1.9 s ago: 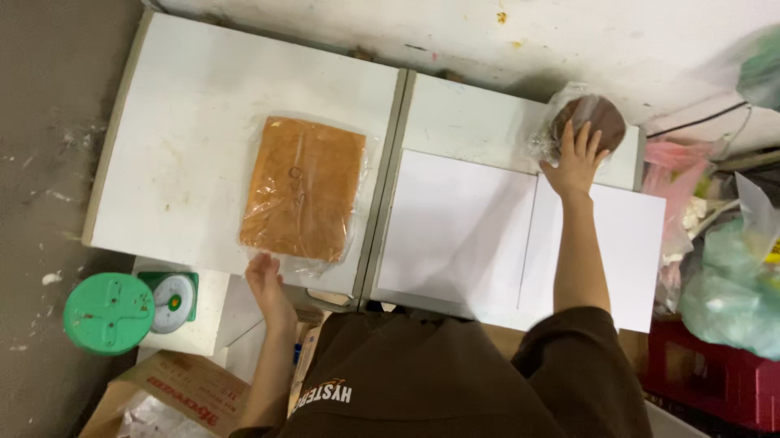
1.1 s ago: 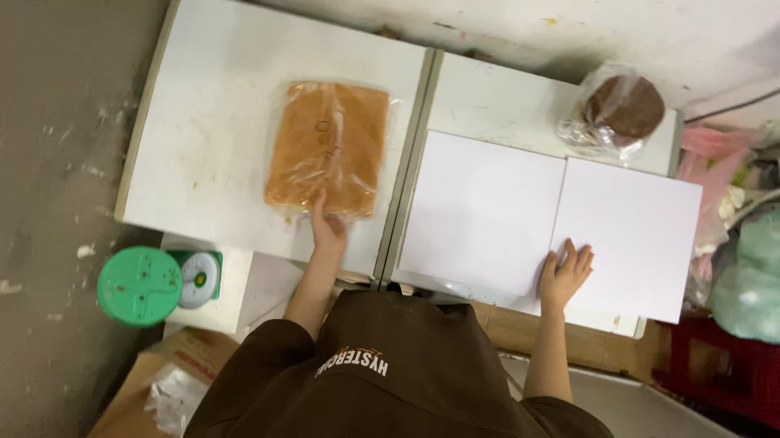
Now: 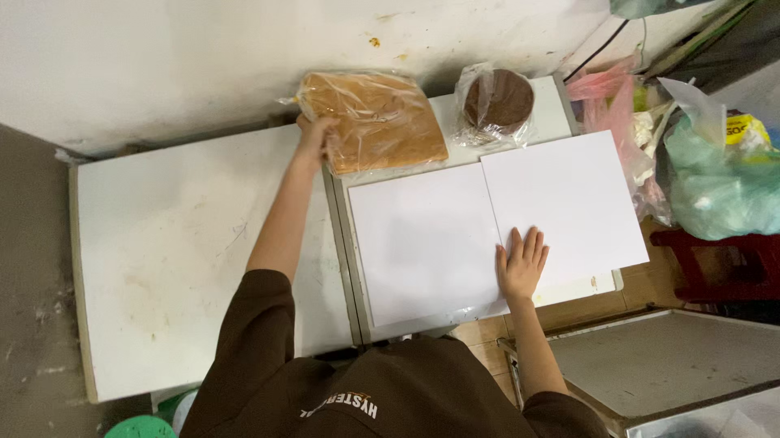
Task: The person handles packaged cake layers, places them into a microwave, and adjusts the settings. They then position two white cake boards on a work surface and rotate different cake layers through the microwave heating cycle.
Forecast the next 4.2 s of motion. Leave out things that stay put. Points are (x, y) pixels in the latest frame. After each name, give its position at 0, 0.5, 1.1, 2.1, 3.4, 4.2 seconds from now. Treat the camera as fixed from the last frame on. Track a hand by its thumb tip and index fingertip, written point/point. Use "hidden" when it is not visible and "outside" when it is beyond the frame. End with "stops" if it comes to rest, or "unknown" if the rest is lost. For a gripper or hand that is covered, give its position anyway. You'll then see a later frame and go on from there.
rectangular golden cake layer in plastic: (372, 122) (391, 125) (393, 124) (393, 124) hidden hidden
left hand: (339, 123)/(326, 118) (364, 134)/(330, 111) (389, 247)/(371, 211) (543, 311)/(531, 267) outside outside
right hand: (499, 245)/(517, 228) (498, 246)/(515, 230) (496, 242)/(512, 228) (593, 311)/(588, 298) outside outside

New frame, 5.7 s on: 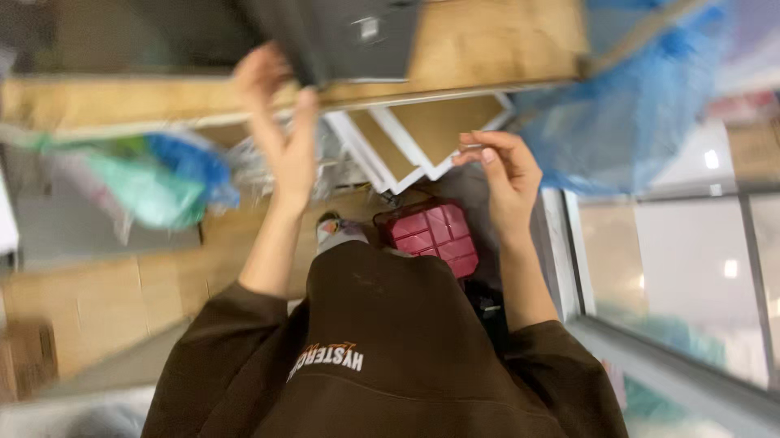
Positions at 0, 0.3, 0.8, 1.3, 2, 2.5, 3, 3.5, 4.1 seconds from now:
silver microwave timer knob: (367, 28) (367, 28) (367, 28) (367, 28) (367, 28) (367, 28) (367, 28) (228, 89) (122, 203)
left hand: (310, 90)/(266, 49) (379, 118)/(347, 86) (393, 129)/(351, 81) (414, 174)/(378, 97) (383, 91)/(326, 31) (350, 100)/(287, 67) (242, 254)/(238, 243) (226, 264)/(227, 252) (230, 266)/(229, 254)
right hand: (486, 152)/(478, 137) (423, 136)/(418, 128) (392, 169)/(382, 149) (392, 206)/(370, 188) (347, 67)/(349, 62) (385, 1)/outside (332, 40)/(340, 31) (290, 51)/(316, 56) (269, 69)/(287, 56)

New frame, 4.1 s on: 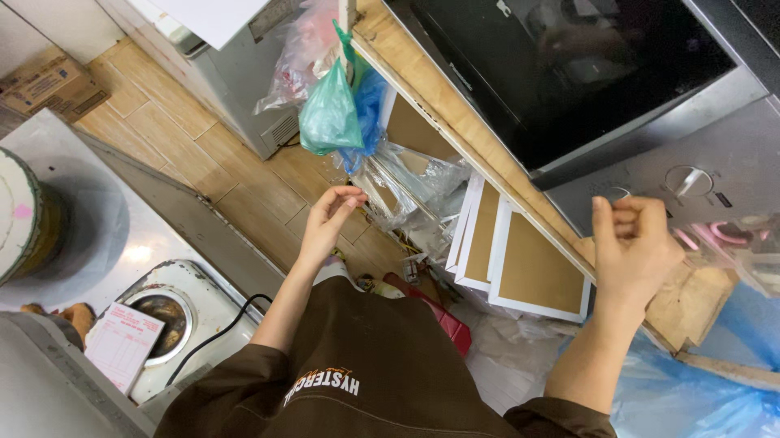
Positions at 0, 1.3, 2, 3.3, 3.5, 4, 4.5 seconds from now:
round brown cake in tied plastic bag: hidden (637, 99) (485, 239) (427, 247) (433, 251) (383, 258) (347, 268)
round yellow cake in plastic bag: hidden (517, 50) (517, 50) (517, 50) (517, 50) (517, 50) (511, 8)
black microwave door: (579, 73) (305, 122) (313, 126) stops
left hand: (353, 200)/(360, 192) (259, 220)/(237, 200) (418, 307)/(394, 238) (409, 275)/(370, 213) (417, 259)/(383, 217) (342, 261)/(367, 250) (309, 279)/(336, 258)
right hand: (598, 198)/(617, 209) (526, 118)/(552, 69) (567, 200)/(575, 186) (456, 224)/(433, 217) (487, 233)/(459, 208) (506, 83)/(554, 11) (512, 9)/outside

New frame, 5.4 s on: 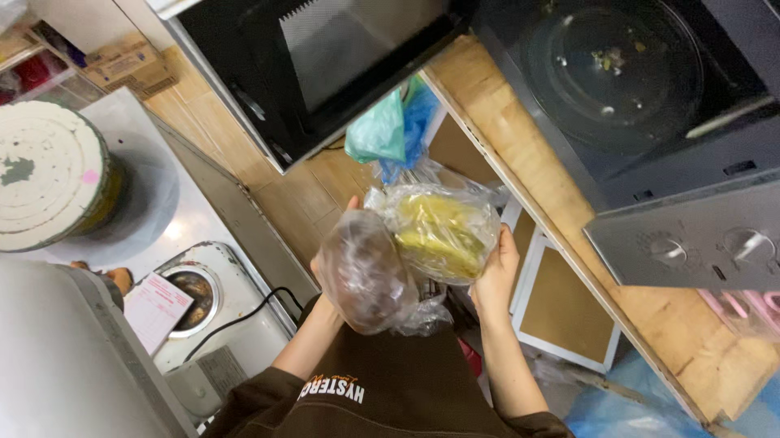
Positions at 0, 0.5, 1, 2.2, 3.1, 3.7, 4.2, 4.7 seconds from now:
round brown cake in tied plastic bag: (364, 270) (397, 267) (461, 286) (453, 301) (461, 299) (458, 295) (453, 290) (456, 298)
round yellow cake in plastic bag: (441, 234) (440, 228) (449, 242) (426, 259) (434, 262) (427, 259) (424, 254) (427, 261)
glass microwave turntable: (609, 63) (609, 63) (609, 63) (586, 90) (606, 110) (599, 107) (597, 110) (599, 118)
left hand: (325, 247)/(359, 201) (359, 244)/(384, 233) (422, 267)/(407, 229) (538, 85)/(531, 119) (558, 166)/(561, 152) (539, 147)/(543, 138) (533, 151)/(542, 147) (528, 146)/(543, 139)
right hand: (485, 234)/(478, 223) (456, 297)/(466, 236) (464, 275)/(445, 248) (463, 292)/(443, 264) (456, 284)/(439, 261) (452, 289)/(437, 268) (448, 281)/(434, 260) (445, 290)/(433, 270)

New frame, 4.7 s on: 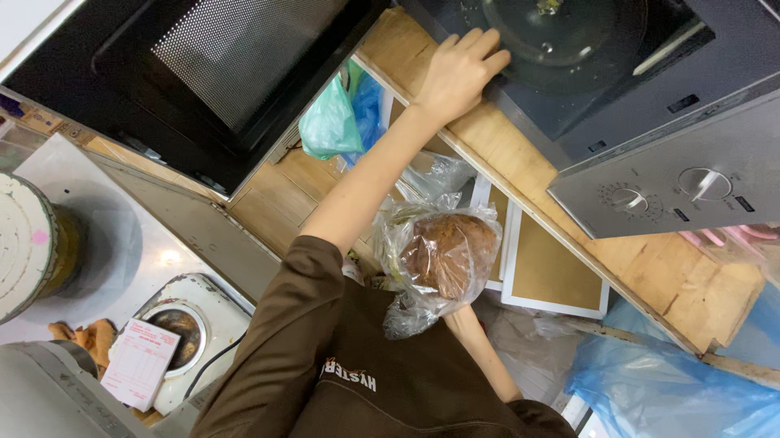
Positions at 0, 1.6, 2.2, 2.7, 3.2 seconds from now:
round brown cake in tied plastic bag: (448, 254) (284, 272) (186, 283) (210, 279) (214, 263)
round yellow cake in plastic bag: (408, 224) (342, 227) (392, 188) hidden hidden
glass microwave turntable: (555, 17) outside stops
left hand: (485, 72)/(499, 59) (260, 282)/(288, 242) (232, 262)/(266, 235) (244, 253)/(280, 236) (229, 257)/(279, 225)
right hand: (434, 249)/(421, 230) (356, 261)/(369, 195) (435, 159)/(420, 155) unknown

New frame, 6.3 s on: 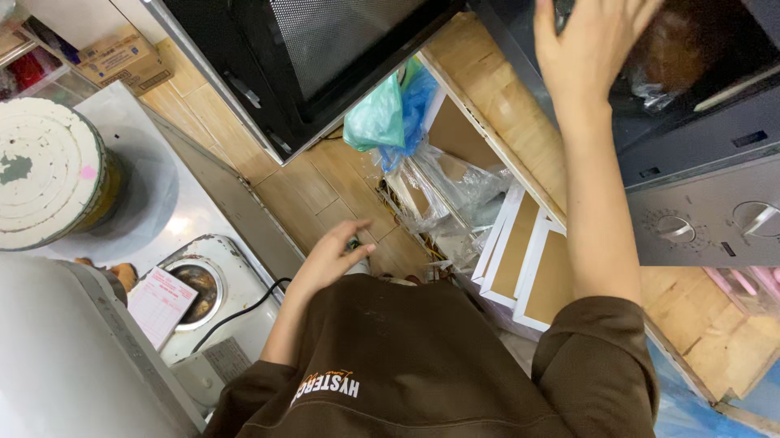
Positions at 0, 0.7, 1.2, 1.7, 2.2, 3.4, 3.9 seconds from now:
black microwave door: (311, 55) (370, 88) (645, 117) (639, 176) stops
silver microwave timer knob: (674, 229) (674, 229) (674, 229) (674, 229) (638, 311) (648, 293) hidden
left hand: (370, 244)/(365, 215) (307, 174)/(317, 143) (583, 241)/(582, 205) (485, 243)/(495, 202) (333, 236)/(331, 220) (358, 233)/(356, 211) (358, 237)/(352, 215)

